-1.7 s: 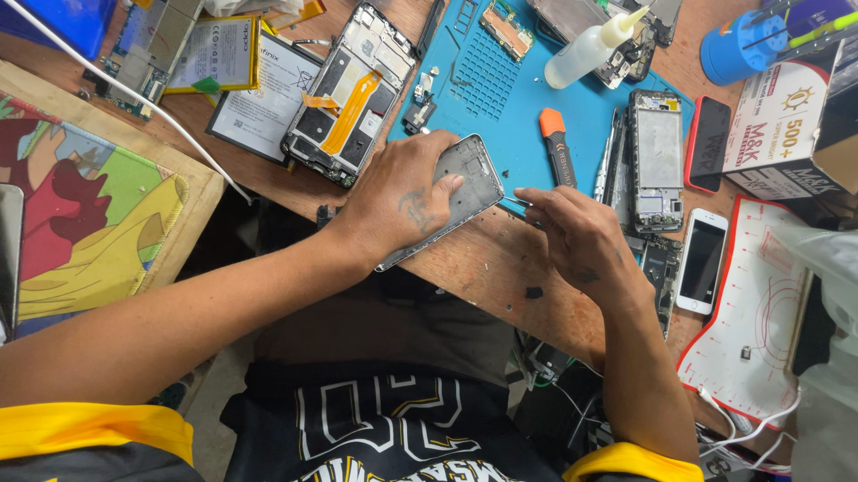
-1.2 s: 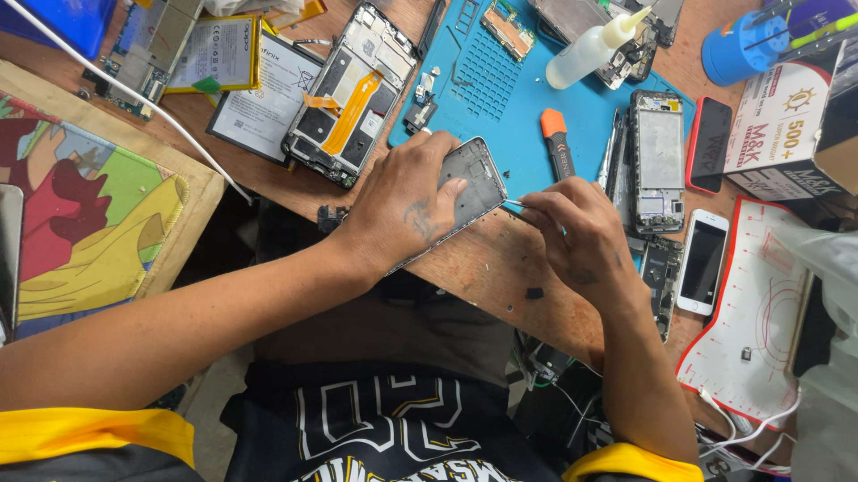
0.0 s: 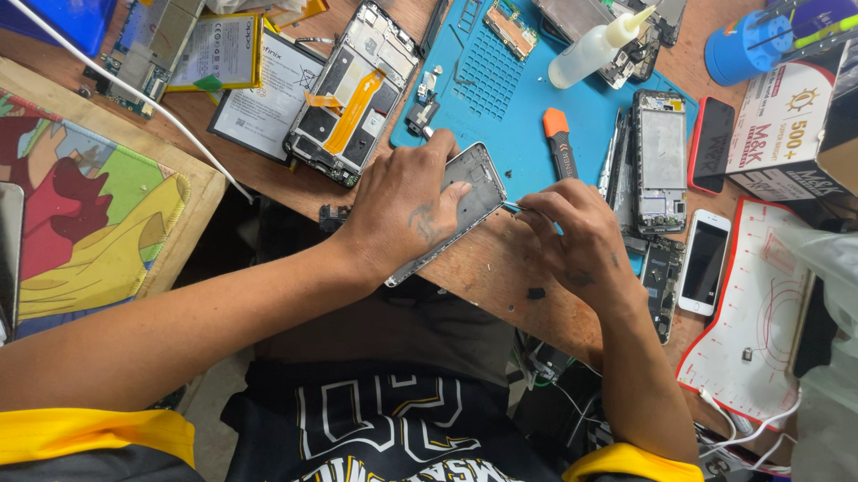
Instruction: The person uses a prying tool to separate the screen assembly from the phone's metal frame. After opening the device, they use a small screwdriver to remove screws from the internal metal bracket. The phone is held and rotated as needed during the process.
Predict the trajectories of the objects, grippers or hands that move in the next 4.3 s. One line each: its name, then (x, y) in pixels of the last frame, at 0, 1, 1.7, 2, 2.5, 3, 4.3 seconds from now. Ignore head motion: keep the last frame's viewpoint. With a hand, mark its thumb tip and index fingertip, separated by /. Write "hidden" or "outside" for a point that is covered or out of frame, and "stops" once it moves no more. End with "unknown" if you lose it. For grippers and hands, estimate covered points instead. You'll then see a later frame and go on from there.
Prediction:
right hand: (527, 216)/(525, 201) (519, 220)/(522, 206) (518, 210)/(515, 193) stops

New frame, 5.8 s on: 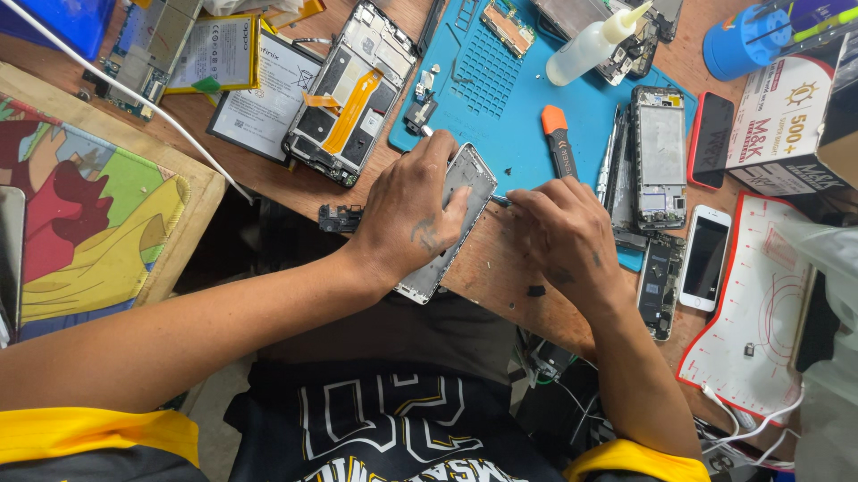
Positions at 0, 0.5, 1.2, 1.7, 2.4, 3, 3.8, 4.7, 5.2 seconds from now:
right hand: (525, 215)/(514, 196) (523, 201)/(526, 194) (527, 204)/(529, 190) (528, 220)/(506, 203) (522, 232)/(508, 192) (522, 227)/(508, 197) (511, 224)/(507, 209) (528, 204)/(526, 198) (510, 223)/(508, 207)

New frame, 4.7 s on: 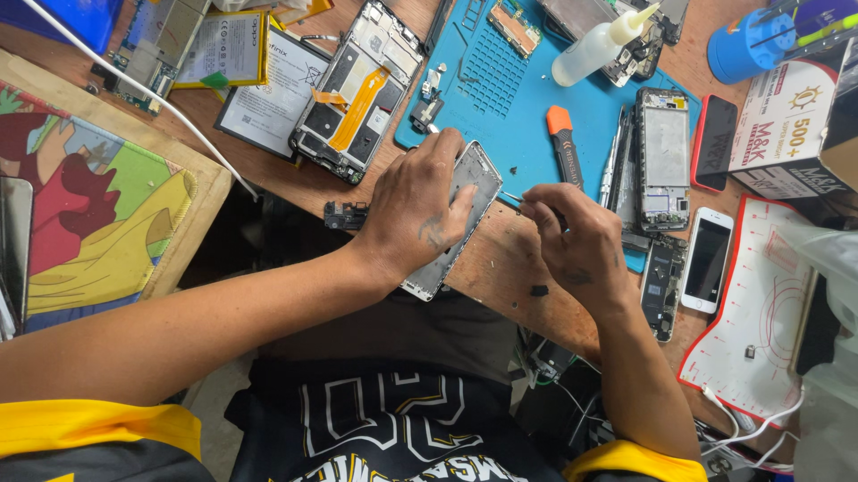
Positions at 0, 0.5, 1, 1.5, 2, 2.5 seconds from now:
thin metal prying tool: (523, 202) (517, 209) (510, 216) (515, 209) stops
right hand: (533, 202)/(532, 196) (515, 221)/(513, 206) (515, 231)/(506, 210) (516, 220)/(513, 206) stops

